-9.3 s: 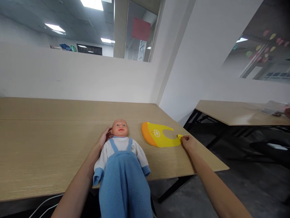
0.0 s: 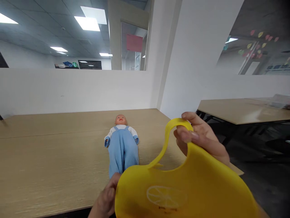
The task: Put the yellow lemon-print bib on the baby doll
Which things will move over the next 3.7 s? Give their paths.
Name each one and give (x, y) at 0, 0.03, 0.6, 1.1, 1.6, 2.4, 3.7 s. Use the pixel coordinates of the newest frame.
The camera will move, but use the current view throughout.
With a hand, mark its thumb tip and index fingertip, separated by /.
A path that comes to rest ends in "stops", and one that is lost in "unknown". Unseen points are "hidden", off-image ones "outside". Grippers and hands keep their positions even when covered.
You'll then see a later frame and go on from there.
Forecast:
yellow lemon-print bib: (181, 188) (178, 186) (132, 143) (121, 133) (121, 134) (121, 136) (121, 137)
right hand: (188, 132)/(184, 117) (184, 131)/(181, 116) (147, 109)/(148, 105) (131, 113)/(131, 111) (129, 119)/(129, 118) (129, 123)/(128, 121) (125, 124)/(124, 121)

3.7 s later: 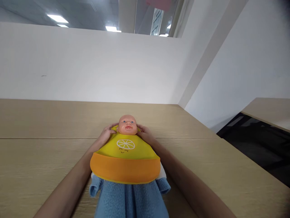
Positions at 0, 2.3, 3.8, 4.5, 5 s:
yellow lemon-print bib: (126, 156) (126, 165) (126, 166) stops
baby doll in blue overalls: (129, 179) (130, 183) (129, 182) (129, 184) (129, 185)
left hand: (116, 133)/(120, 124) (119, 132)/(120, 129) (116, 130)/(114, 123) (114, 126)/(113, 132) unknown

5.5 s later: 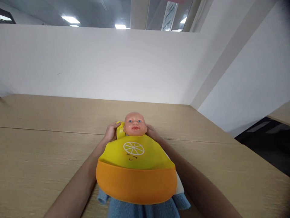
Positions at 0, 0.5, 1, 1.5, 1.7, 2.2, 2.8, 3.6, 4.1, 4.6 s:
right hand: (139, 128)/(136, 127) (139, 128)/(135, 127) (140, 129)/(136, 127) (139, 129)/(135, 127) (139, 130)/(135, 127) (139, 130)/(135, 128) (139, 130)/(135, 128) (141, 131)/(136, 130) (149, 139)/(142, 137) (148, 141)/(143, 141)

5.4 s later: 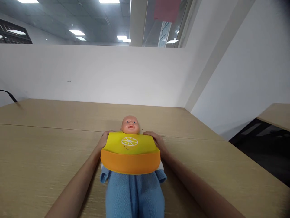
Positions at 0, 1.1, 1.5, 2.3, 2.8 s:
left hand: (117, 140)/(117, 138) (114, 141)/(116, 135) (114, 140)/(116, 136) (116, 127)/(121, 129) (115, 125)/(122, 127)
right hand: (149, 138)/(144, 136) (146, 141)/(144, 136) (149, 139)/(146, 135) (147, 129)/(143, 131) (143, 126)/(136, 127)

